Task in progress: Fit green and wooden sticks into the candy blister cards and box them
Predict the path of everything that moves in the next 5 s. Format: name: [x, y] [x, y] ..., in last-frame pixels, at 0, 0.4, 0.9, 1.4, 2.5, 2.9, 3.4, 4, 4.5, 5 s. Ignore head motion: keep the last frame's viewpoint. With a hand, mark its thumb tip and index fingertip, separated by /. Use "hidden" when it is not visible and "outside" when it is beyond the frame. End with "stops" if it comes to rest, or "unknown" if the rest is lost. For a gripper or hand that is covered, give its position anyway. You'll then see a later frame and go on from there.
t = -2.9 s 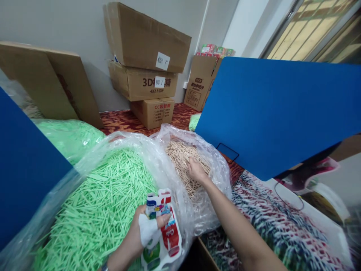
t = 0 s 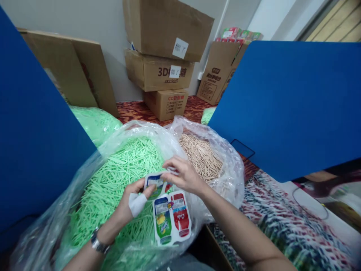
green and red candy pouch: [160, 182] [149, 203] [164, 221] [167, 226] [160, 211] [160, 207] [158, 202] [158, 205] [156, 206] [149, 195]
bunch of green sticks: hidden hidden hidden hidden [162, 170] [161, 170] [167, 163] [175, 171] [164, 188] hidden
left hand: [155, 187]/[157, 186] [155, 204]/[148, 214] [166, 238]/[155, 242] [168, 241]/[158, 246] [161, 221]/[155, 230] [160, 213]/[149, 219] [158, 209]/[147, 214] [161, 209]/[152, 216] [158, 207]/[151, 213] [151, 204]/[145, 208]
right hand: [161, 177]/[163, 170] [156, 200]/[154, 200] [159, 179]/[160, 172] [154, 184]/[158, 178] [157, 158]/[157, 158] [156, 159]/[155, 159] [163, 149]/[163, 151] [170, 173]/[165, 175] [165, 184]/[159, 170] [178, 236]/[178, 237]

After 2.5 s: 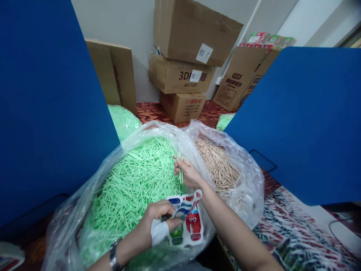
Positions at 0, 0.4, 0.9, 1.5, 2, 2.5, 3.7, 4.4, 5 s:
green and red candy pouch: [184, 209] [180, 205] [178, 199] [178, 201] [177, 201] [170, 191] [177, 197] [137, 172] [127, 152]
bunch of green sticks: [180, 169] [180, 170] [187, 164] [201, 172] [187, 187] hidden hidden hidden hidden
left hand: [180, 220]/[173, 227] [176, 211]/[166, 216] [174, 207]/[163, 210] [178, 208]/[169, 213] [175, 205]/[168, 210] [168, 201]/[162, 204] [170, 199]/[167, 195] [141, 175]/[138, 168] [127, 149]/[122, 149]
right hand: [177, 158]/[175, 158] [176, 159]/[174, 158] [185, 149]/[184, 152] [196, 173]/[190, 174] [187, 184]/[182, 169] [191, 239]/[190, 239] [186, 182]/[184, 178] [183, 186]/[179, 177] [187, 203]/[189, 200]

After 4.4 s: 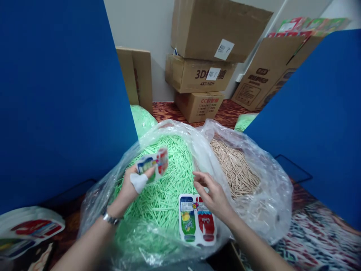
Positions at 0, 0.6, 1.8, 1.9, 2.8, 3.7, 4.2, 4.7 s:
green and red candy pouch: [153, 166] [145, 147] [148, 145] stops
green and red candy pouch: [197, 219] [197, 219] [197, 195] [198, 195] [193, 194] [198, 196] [201, 197] [211, 192]
bunch of wooden sticks: hidden hidden hidden hidden hidden [244, 171] [236, 186] [249, 180]
left hand: [157, 168]/[154, 162] [144, 145]/[140, 144] [205, 209]/[197, 208] [205, 209]/[197, 209] [204, 207]/[201, 210] unknown
right hand: [196, 184]/[193, 175] [200, 202]/[202, 199] [205, 196]/[205, 199] [206, 197]/[204, 199] [226, 172]/[231, 173] [245, 163]/[235, 164] [235, 185]/[234, 184] [242, 177]/[239, 177]

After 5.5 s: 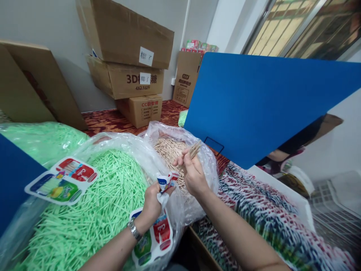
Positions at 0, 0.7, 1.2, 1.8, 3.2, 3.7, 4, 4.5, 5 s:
green and red candy pouch: [166, 183] [166, 181] [163, 180] [142, 214] [153, 237] [150, 238] [146, 241] [145, 236] [139, 233]
bunch of wooden sticks: [193, 153] [186, 160] [173, 173] hidden hidden hidden hidden hidden hidden
left hand: [173, 188]/[173, 188] [175, 187]/[173, 188] [170, 184]/[169, 184] [145, 221]/[137, 226] [151, 254]/[140, 262] [149, 257]/[140, 266] [145, 259]/[130, 270] [142, 254]/[127, 265] [137, 248]/[119, 260]
right hand: [187, 155]/[183, 154] [180, 159]/[177, 159] [175, 165]/[172, 150] [142, 214]/[145, 208] [137, 205]/[142, 196] [140, 200]/[143, 195] [144, 193]/[144, 189] [144, 169]/[144, 170] [136, 167]/[135, 166]

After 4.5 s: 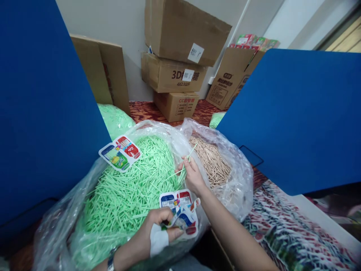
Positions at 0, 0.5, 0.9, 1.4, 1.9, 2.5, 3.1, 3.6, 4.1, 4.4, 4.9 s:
green and red candy pouch: [183, 215] [178, 210] [173, 207] [171, 202] [172, 196] [172, 197] [172, 197] [170, 189] [165, 187] [127, 163] [123, 152]
bunch of green sticks: [183, 170] [180, 166] [178, 174] [184, 164] [194, 167] [191, 165] [184, 176] hidden hidden hidden hidden
left hand: [180, 229]/[167, 231] [175, 222]/[162, 225] [174, 218]/[161, 221] [173, 212]/[162, 217] [173, 204]/[166, 209] [172, 208]/[165, 212] [173, 202]/[166, 206] [164, 192]/[160, 195] [164, 189]/[163, 186] [135, 164]/[132, 161] [122, 151]/[113, 151]
right hand: [185, 158]/[182, 159] [179, 154]/[176, 153] [176, 156]/[174, 159] [184, 150]/[182, 151] [200, 156]/[194, 157] [199, 151]/[194, 151] [184, 174]/[176, 172] [190, 167]/[180, 166] [176, 172]/[174, 167] [180, 189]/[177, 181] [182, 199]/[180, 185]

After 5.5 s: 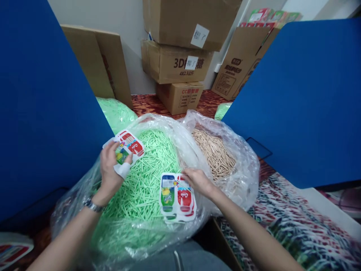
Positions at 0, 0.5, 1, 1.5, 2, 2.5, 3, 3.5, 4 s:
green and red candy pouch: [177, 194] [159, 157] [185, 179] [182, 178] [184, 177] [187, 178] [202, 172] [219, 169] [220, 166]
bunch of wooden sticks: hidden hidden hidden hidden hidden [216, 155] [231, 145] [241, 144] [223, 158]
left hand: [132, 156]/[122, 143] [161, 168]/[145, 144] [180, 189]/[175, 188] [183, 187]/[179, 186] [185, 188]/[181, 187] [188, 189]/[183, 190] [201, 181]/[193, 184] [211, 177]/[207, 180] [210, 173]/[205, 178]
right hand: [182, 176]/[182, 178] [177, 159]/[174, 160] [179, 167]/[180, 170] [216, 155]/[208, 152] [204, 153]/[206, 151] [212, 151]/[212, 154] [232, 141]/[224, 143] [237, 148]/[228, 146] [228, 156]/[223, 143]

